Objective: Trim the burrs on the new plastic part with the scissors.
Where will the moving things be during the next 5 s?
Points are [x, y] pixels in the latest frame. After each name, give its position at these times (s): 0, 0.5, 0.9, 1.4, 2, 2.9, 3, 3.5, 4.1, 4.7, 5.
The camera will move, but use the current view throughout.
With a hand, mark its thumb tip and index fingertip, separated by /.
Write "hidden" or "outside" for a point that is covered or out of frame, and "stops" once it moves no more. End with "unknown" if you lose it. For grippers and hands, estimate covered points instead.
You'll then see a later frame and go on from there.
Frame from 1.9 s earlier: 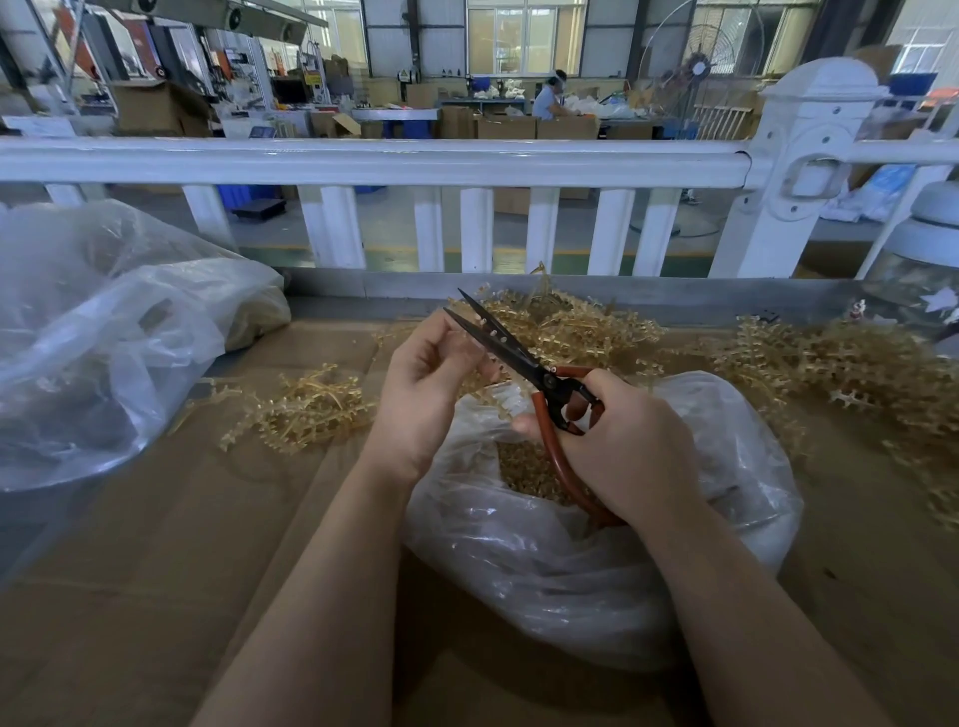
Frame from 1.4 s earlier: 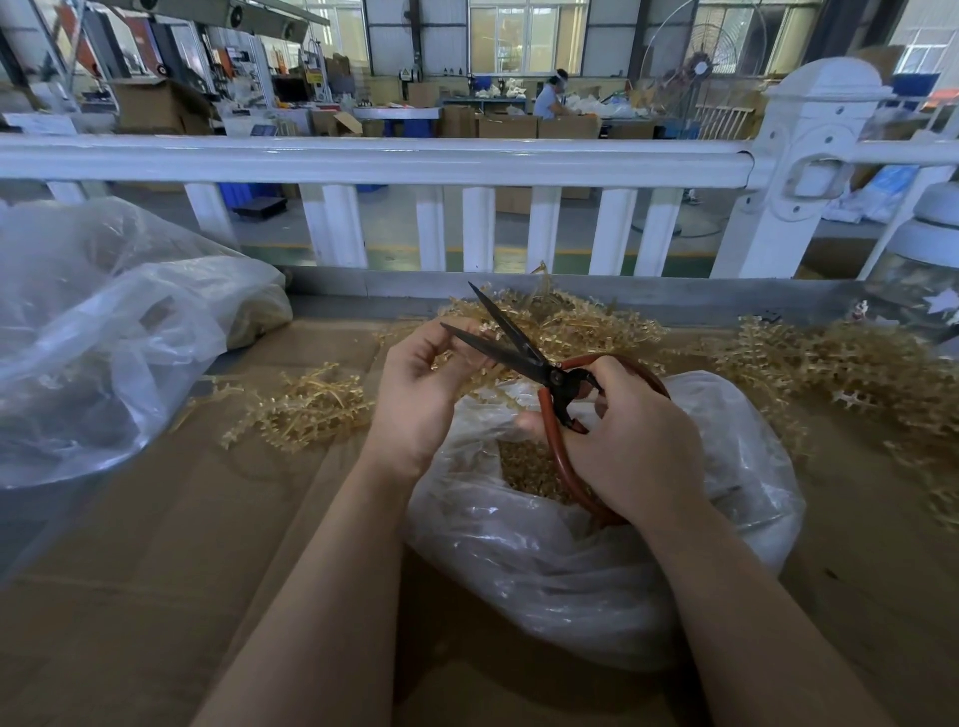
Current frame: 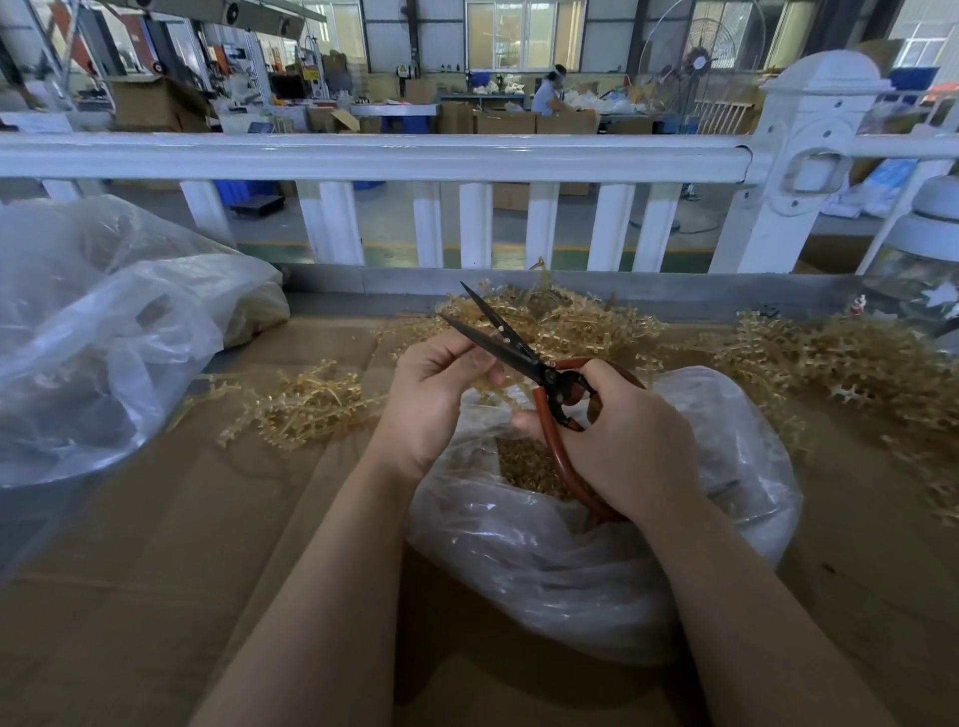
red-handled scissors: [550, 378] [551, 379] [553, 375] [554, 377] [563, 367] [632, 335] [635, 336] [636, 334] [617, 332] [555, 372] [548, 378]
gold plastic leaf sprig: [496, 361] [500, 360] [504, 364] [507, 365] [512, 371] [537, 356] [538, 355] [541, 361] [511, 326] [472, 306] [468, 306]
left hand: [486, 351]/[502, 366] [491, 346]/[503, 362] [505, 351]/[518, 369] [506, 356]/[530, 364] [493, 350]/[514, 362] [527, 370]/[504, 325] [536, 374]/[535, 354] [550, 413]/[548, 389] [514, 364]/[509, 348] [495, 346]/[484, 326] [496, 349]/[490, 329]
right hand: [516, 411]/[555, 392] [517, 413]/[556, 400] [513, 416]/[556, 398] [512, 414]/[559, 397] [524, 395]/[559, 408] [588, 350]/[572, 382] [592, 348]/[573, 381] [593, 346]/[572, 383] [569, 352]/[577, 365] [514, 415]/[566, 394] [503, 421]/[564, 400]

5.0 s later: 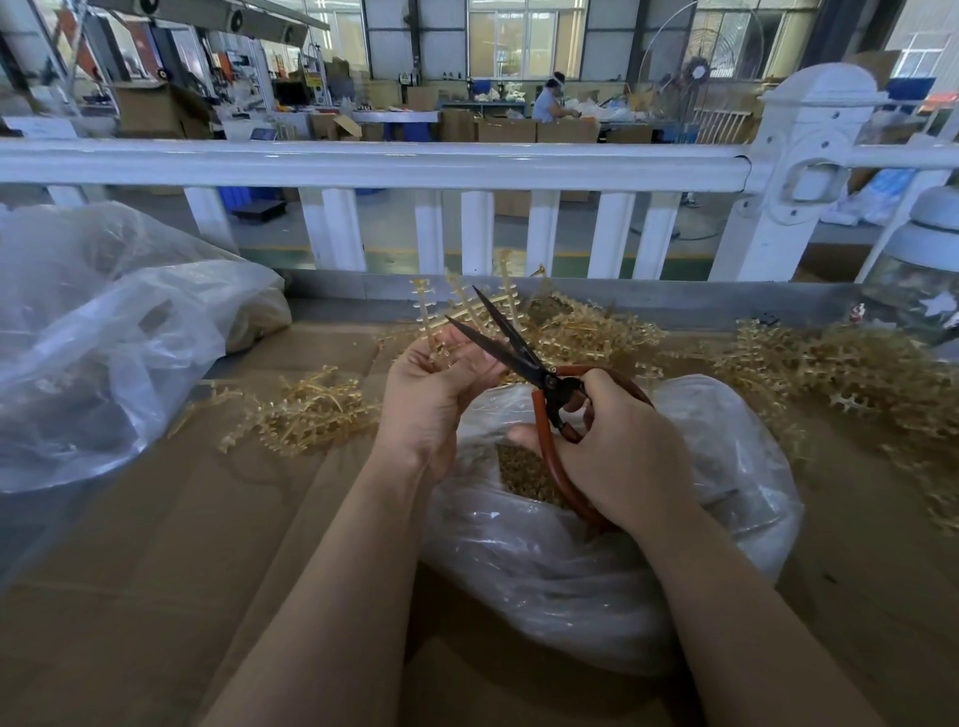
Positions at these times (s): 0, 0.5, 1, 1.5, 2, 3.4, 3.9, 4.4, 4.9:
red-handled scissors: [550, 385] [548, 385] [549, 385] [554, 385] [551, 385] [553, 380] [580, 361] [582, 358] [573, 363]
gold plastic leaf sprig: [470, 313] [466, 312] [462, 312] [466, 316] [466, 317] [481, 320] [506, 336] [517, 347] [513, 356]
left hand: [498, 357]/[492, 337] [499, 355]/[493, 332] [501, 356]/[495, 341] [500, 364]/[495, 359] [502, 361]/[499, 347] [511, 367]/[507, 359] [534, 386]/[529, 372] [558, 395]/[548, 380] [525, 374]/[522, 363]
right hand: [506, 428]/[566, 407] [510, 426]/[568, 414] [510, 427]/[569, 415] [509, 423]/[578, 416] [509, 427]/[575, 427] [515, 419]/[576, 421] [549, 377]/[565, 418] [549, 383]/[559, 411] [548, 384]/[553, 410]

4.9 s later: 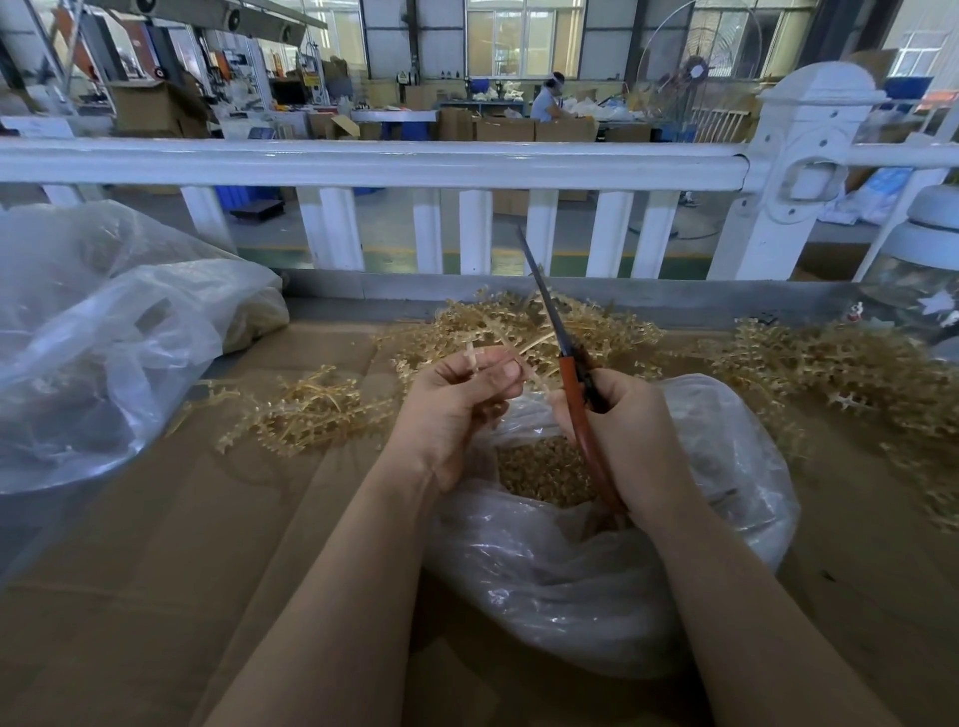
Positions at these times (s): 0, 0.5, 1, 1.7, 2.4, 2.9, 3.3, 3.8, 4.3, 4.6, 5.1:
red-handled scissors: [571, 363] [555, 372] [549, 385] [544, 386] [544, 387] [569, 360] [556, 370] [546, 388] stops
gold plastic leaf sprig: [511, 355] [498, 340] [478, 339] [474, 335] [475, 334] [515, 354] [498, 356] [483, 355] stops
left hand: [522, 374]/[520, 362] [504, 356]/[491, 344] [492, 354]/[478, 341] [483, 350]/[471, 326] [487, 350]/[470, 331] [530, 378]/[524, 364] [502, 355]/[498, 353] [478, 354]/[487, 353] [493, 363]/[494, 361] [493, 361]/[491, 362] [491, 366]/[499, 353]
right hand: [546, 384]/[551, 409] [525, 395]/[551, 416] [511, 414]/[572, 412] [505, 419]/[581, 433] [507, 419]/[567, 433] [545, 381]/[558, 413] [526, 391]/[561, 415] [515, 414]/[565, 416] [514, 413]/[577, 428] stops

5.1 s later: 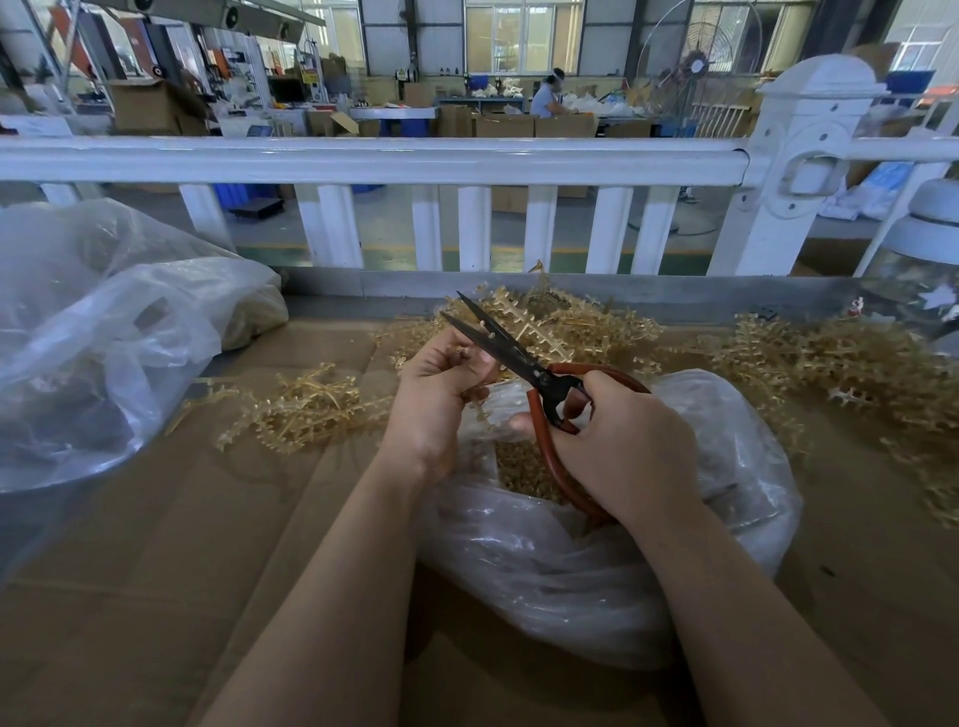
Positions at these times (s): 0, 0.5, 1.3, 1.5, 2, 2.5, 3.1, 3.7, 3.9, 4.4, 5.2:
red-handled scissors: [545, 384] [548, 382] [550, 384] [551, 384] [548, 383] [561, 371] [590, 353] [606, 347] [579, 363] [559, 376] [554, 385]
gold plastic leaf sprig: [484, 352] [493, 345] [500, 347] [501, 346] [500, 346] [520, 372] [543, 366] [533, 332] [509, 318] [475, 319] [490, 320]
left hand: [490, 363]/[498, 349] [488, 349]/[493, 348] [494, 362]/[515, 352] [490, 363]/[512, 353] [483, 354]/[498, 355] [507, 362]/[512, 365] [526, 359]/[516, 351] [521, 366]/[526, 361] [491, 342]/[498, 334] [466, 334]/[474, 327] [495, 363]/[498, 342]
right hand: [512, 410]/[575, 421] [513, 411]/[582, 428] [513, 411]/[581, 422] [519, 409]/[586, 427] [512, 410]/[582, 431] [533, 382]/[545, 421] [553, 376]/[556, 398] [565, 353]/[569, 398] [546, 372]/[567, 418] [523, 399]/[564, 415] [523, 403]/[581, 415]

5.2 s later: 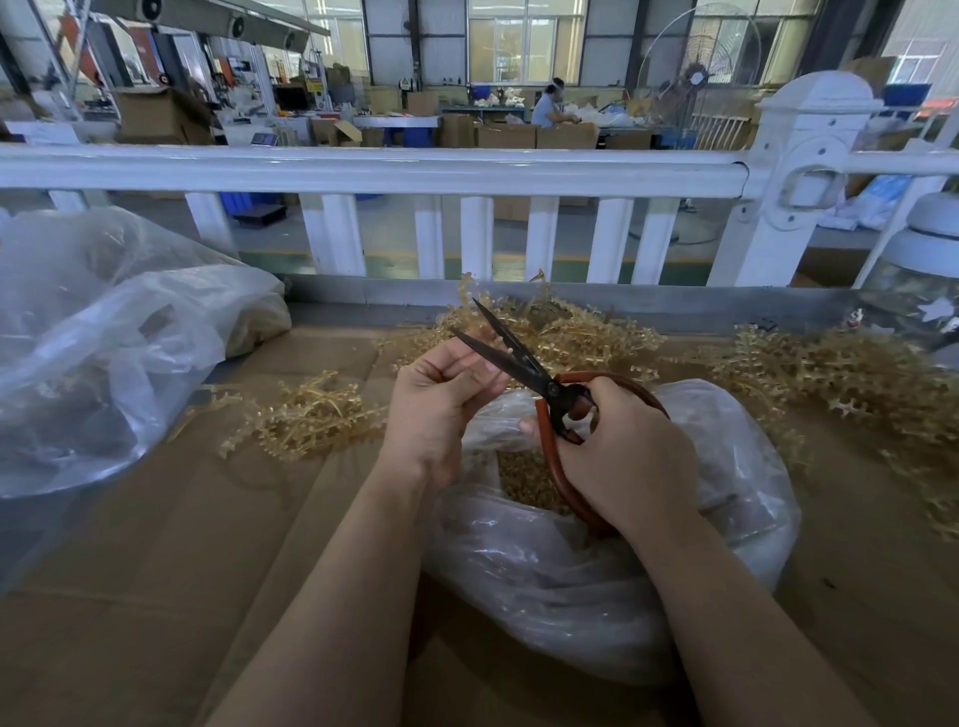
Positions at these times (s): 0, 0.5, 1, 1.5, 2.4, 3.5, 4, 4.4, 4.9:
red-handled scissors: [554, 394] [552, 393] [554, 392] [553, 392] [575, 372] [573, 366] [561, 388] [555, 390] [552, 393]
gold plastic leaf sprig: [491, 330] [488, 329] [492, 331] [492, 332] [523, 354] [530, 359] [502, 336] [499, 333] [495, 333]
left hand: [496, 372]/[500, 352] [494, 362]/[498, 338] [503, 373]/[504, 367] [503, 370]/[508, 362] [533, 386]/[529, 377] [535, 381]/[534, 389] [488, 358]/[499, 366] stops
right hand: [524, 413]/[581, 425] [519, 418]/[577, 430] [520, 416]/[579, 423] [519, 414]/[577, 423] [547, 387]/[560, 419] [553, 383]/[564, 410] [523, 411]/[579, 413] [518, 415]/[584, 427] [514, 419]/[577, 433]

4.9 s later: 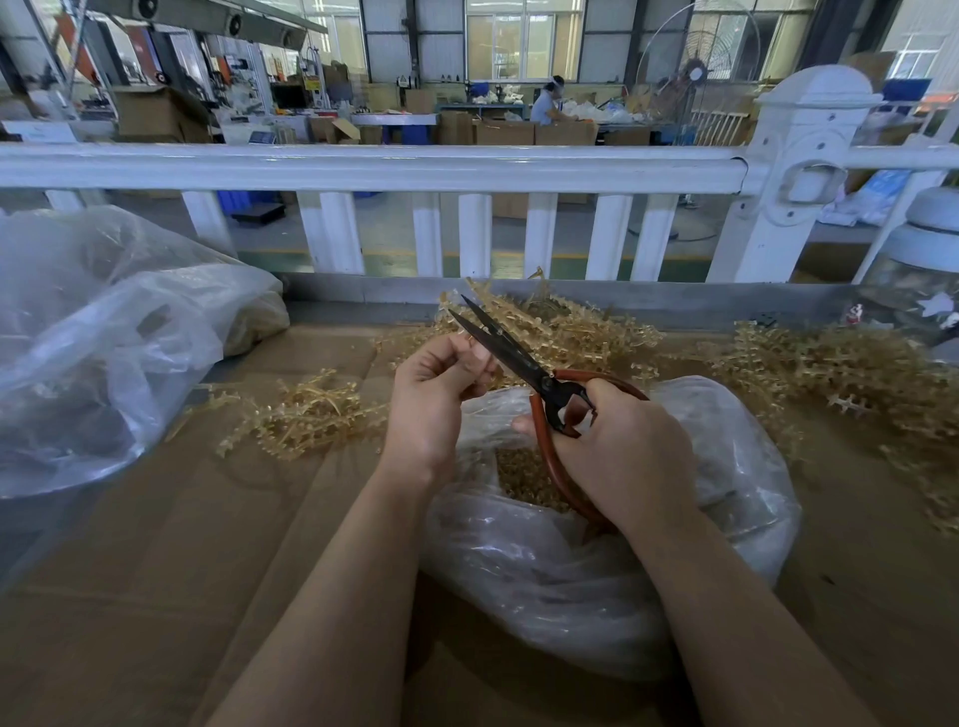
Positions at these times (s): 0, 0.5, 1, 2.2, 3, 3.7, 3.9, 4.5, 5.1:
red-handled scissors: [550, 390] [553, 389] [549, 392] [567, 376] [577, 361] [555, 389] stops
gold plastic leaf sprig: [493, 330] [494, 342] [495, 339] [526, 362] [540, 365] [506, 359] stops
left hand: [484, 352]/[496, 356] [483, 367]/[493, 370] [483, 360]/[488, 374] [521, 375]/[527, 385] [522, 373]/[525, 375] [492, 367]/[491, 368] [494, 373]/[493, 374] [504, 375]/[501, 373] [485, 366]/[491, 360]
right hand: [512, 417]/[575, 431] [518, 413]/[576, 418] [512, 420]/[577, 436] [530, 389]/[556, 425] [546, 384]/[555, 404] [516, 418]/[575, 415] [518, 420]/[578, 423] stops

